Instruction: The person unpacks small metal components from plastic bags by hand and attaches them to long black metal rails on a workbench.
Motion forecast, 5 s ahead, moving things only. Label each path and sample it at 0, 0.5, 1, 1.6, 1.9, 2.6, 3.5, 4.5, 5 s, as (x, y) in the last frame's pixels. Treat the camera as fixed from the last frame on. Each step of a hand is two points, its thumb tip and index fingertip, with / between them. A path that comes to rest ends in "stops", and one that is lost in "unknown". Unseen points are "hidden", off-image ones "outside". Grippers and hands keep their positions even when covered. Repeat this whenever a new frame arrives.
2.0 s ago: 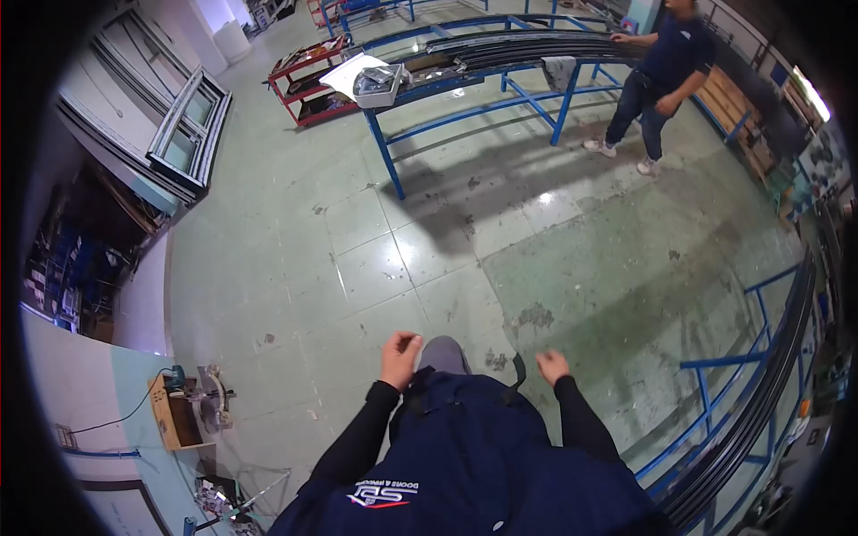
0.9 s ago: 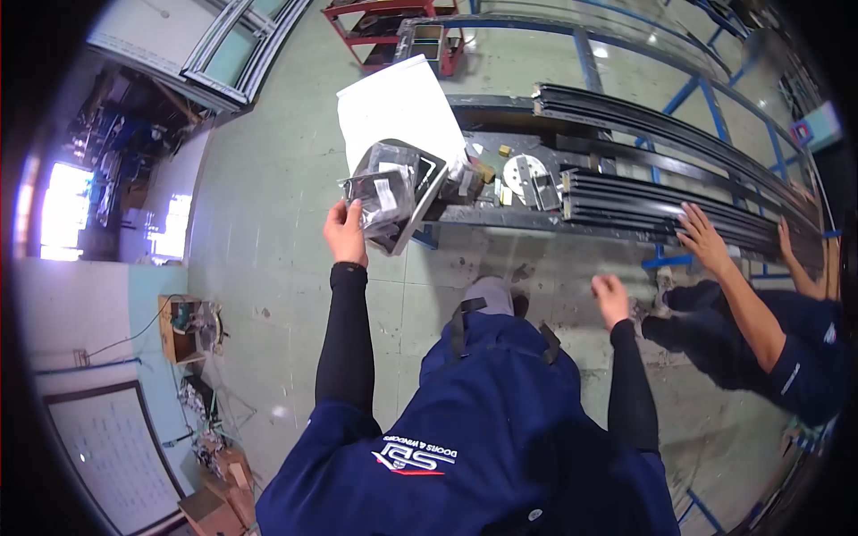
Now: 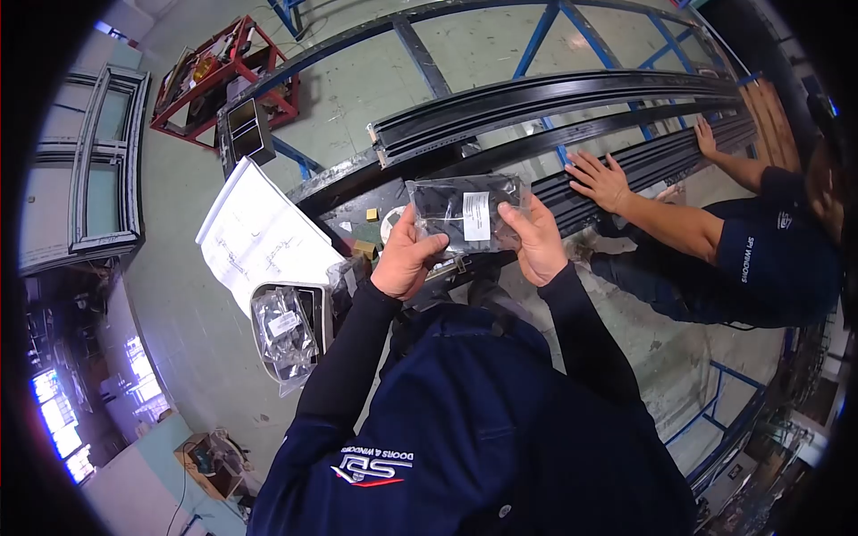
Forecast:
clear labelled bag of black parts: (468, 214) (440, 224) (429, 237) (439, 233) (413, 234) (406, 238) (448, 244) (443, 269) (468, 270)
clear labelled bag of black parts: (349, 279) (349, 279) (349, 279) (349, 279) (349, 279) (349, 279) (349, 279) (345, 275) (367, 243)
left hand: (447, 240)/(440, 196) (415, 246)/(408, 207) (389, 240)/(392, 218) (372, 228)/(391, 220) (353, 223)/(401, 209) (351, 232)/(389, 220) (392, 246)/(405, 245) (336, 283)/(314, 277) (334, 253)/(329, 253)
right hand: (498, 208)/(494, 192) (448, 231)/(447, 208) (447, 214)/(438, 213) (450, 232)/(443, 223) (420, 298)/(404, 268) (429, 291)/(408, 269) (477, 215)/(469, 217) (437, 274)/(435, 268) (485, 265)/(480, 261)

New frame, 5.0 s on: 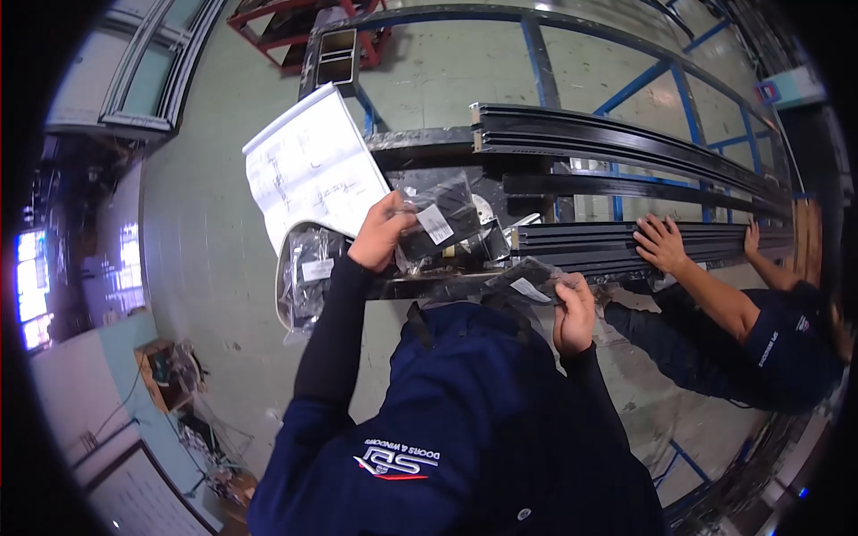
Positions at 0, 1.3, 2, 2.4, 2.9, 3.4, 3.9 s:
clear labelled bag of black parts: (528, 283) (519, 289) (505, 297) (484, 242) (446, 238) (476, 247) (367, 256)
clear labelled bag of black parts: (437, 220) (485, 228) (468, 238) (371, 236) (385, 235) (399, 234) (413, 232)
left hand: (414, 219)/(408, 217) (469, 219)/(469, 211) (467, 264)/(461, 232) (379, 262)/(367, 240) (404, 234)/(421, 230) (425, 232)/(443, 235) (352, 271)/(355, 267)
right hand: (560, 286)/(557, 281) (512, 232)/(505, 226) (502, 231)/(496, 228) (518, 195)/(502, 198) (484, 223)/(478, 221) (515, 234)/(509, 236) (487, 234)/(485, 223)

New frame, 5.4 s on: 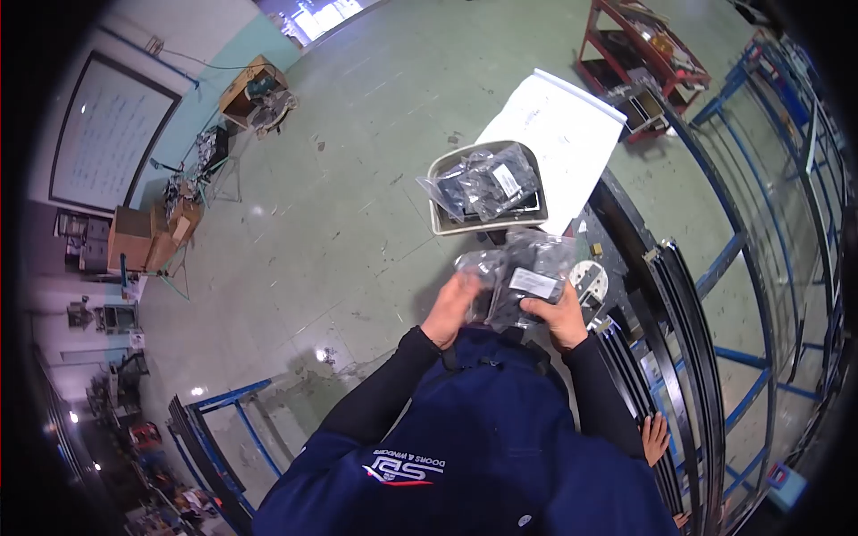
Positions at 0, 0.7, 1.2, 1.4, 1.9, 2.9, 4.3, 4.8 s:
bunch of labelled hardware bags: (526, 279) (553, 233) (551, 235) (515, 193) (512, 177) (503, 136) (496, 167) (567, 239)
clear zip bag of black pads: (456, 190) (444, 153) (422, 121) (433, 127) (457, 132) (468, 130) (449, 174) (412, 148)
left hand: (478, 279)/(480, 268) (418, 140)/(419, 142) (381, 109)/(388, 114) (390, 116)/(397, 121) (412, 110)/(417, 114) (468, 141)/(484, 123) (447, 171)/(457, 160) (407, 146)/(431, 145)
right hand: (525, 303)/(538, 267) (545, 252)/(554, 235) (546, 252)/(556, 242) (516, 208)/(535, 200) (479, 170)/(517, 144) (493, 170)/(501, 167) (482, 184)/(530, 179) (584, 259)/(578, 234)

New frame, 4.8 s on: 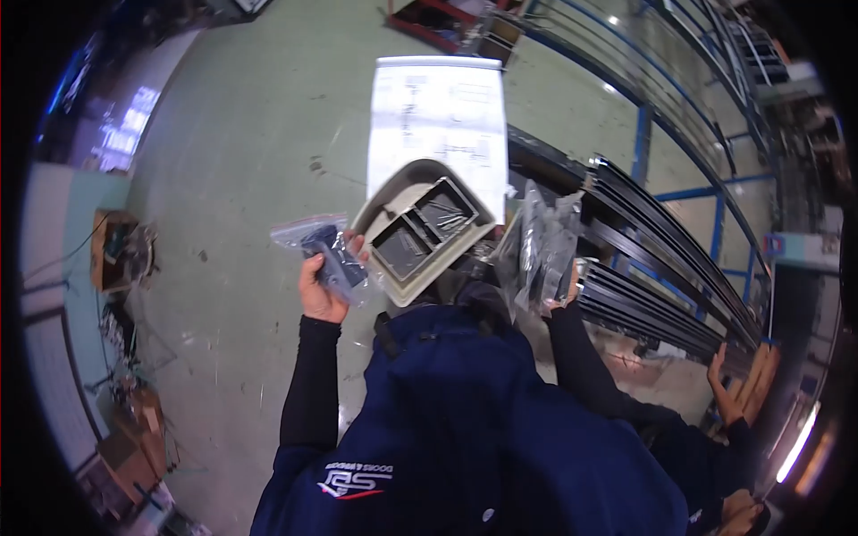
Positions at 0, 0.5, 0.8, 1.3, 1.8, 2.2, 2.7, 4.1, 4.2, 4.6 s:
bunch of labelled hardware bags: (543, 248) (509, 255) (498, 250) (478, 254) (461, 259) (440, 239) (425, 225) (437, 220) stops
clear zip bag of black pads: (328, 255) (405, 267) (388, 264) (367, 261) (367, 265) (339, 274) (335, 268) (553, 293) (545, 299) (550, 304)
left hand: (320, 256)/(338, 229) (377, 255)/(427, 232) (360, 250)/(400, 225) (341, 249)/(376, 222) (337, 255)/(370, 228) (305, 266)/(332, 237) (310, 260)/(344, 240) (529, 290)/(521, 302) (526, 295)/(515, 305) (521, 309)/(506, 319)
right hand: (567, 256)/(543, 229) (544, 257)/(522, 239) (554, 239)/(507, 204) (544, 250)/(504, 230) (491, 261)/(479, 246) (452, 248)/(444, 227) (451, 234)/(491, 213) (536, 301)/(534, 308) (534, 302)/(533, 311) (559, 300)/(562, 307)

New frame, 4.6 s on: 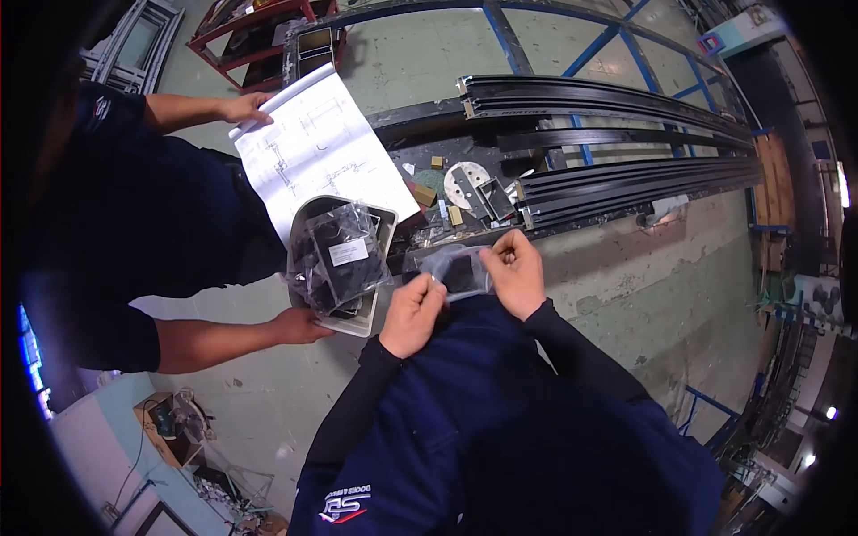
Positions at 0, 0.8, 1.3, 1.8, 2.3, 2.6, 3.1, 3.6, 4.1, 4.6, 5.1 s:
clear zip bag of black pads: (456, 272) (452, 253) (455, 265) (451, 266) (466, 240) (485, 202) (485, 157) stops
black rectangular pad: hidden hidden hidden hidden (519, 236) (590, 207) (595, 208) (593, 212) (588, 215) (589, 224) (595, 221)
left hand: (444, 288)/(438, 304) (422, 264)/(398, 233) (438, 270)/(423, 237) (437, 253)/(422, 230) (458, 220)/(430, 223) (483, 189)/(433, 189) (570, 221)/(557, 199) (597, 238)/(576, 202) (587, 234)/(577, 204) (571, 218)/(581, 226) (592, 231)/(586, 226)
right hand: (482, 251)/(490, 256) (482, 272)/(478, 223) (477, 300)/(467, 240) (467, 299)/(461, 247) (520, 239)/(531, 224) (606, 204)/(607, 199) (604, 215)/(611, 200) (600, 226)/(607, 193) (604, 229)/(600, 187) (593, 214)/(591, 212) (601, 211)/(591, 217)

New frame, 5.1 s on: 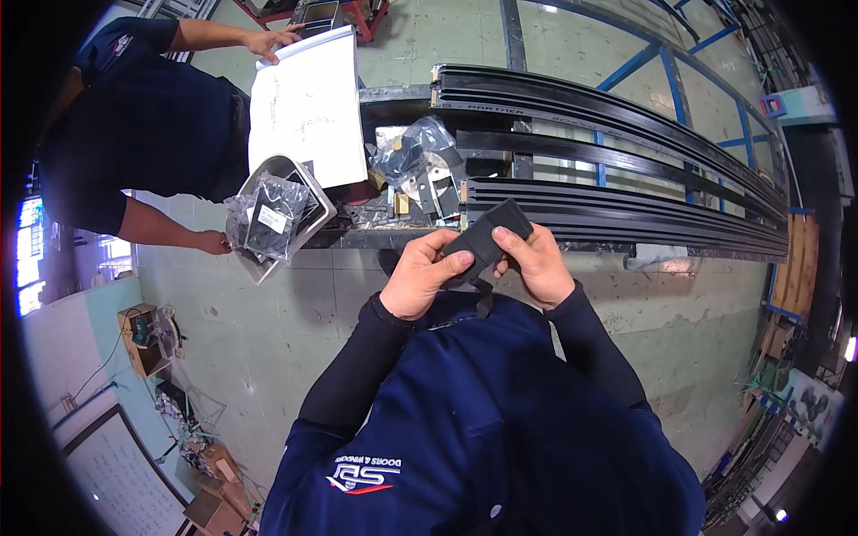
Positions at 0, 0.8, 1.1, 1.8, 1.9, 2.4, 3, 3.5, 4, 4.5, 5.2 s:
black rectangular pad: (485, 241) (472, 238) (470, 239) (444, 233) (440, 235) (450, 246) (438, 223) (441, 223) (448, 224) stops
left hand: (470, 253)/(475, 245) (454, 259)/(455, 242) (453, 259)/(453, 243) (438, 238)/(432, 241) (435, 237)/(430, 236) (452, 253)/(456, 232) (435, 222)/(429, 212) (438, 222)/(436, 215) (445, 222)/(452, 211) (449, 228)/(458, 211) (459, 237)/(455, 212)
right hand: (495, 231)/(486, 236) (490, 244)/(487, 224) (485, 245)/(484, 221) (484, 242)/(498, 207) (501, 235)/(512, 211) (466, 261)/(473, 238) (532, 212)/(538, 211) (564, 199)/(572, 201) stops

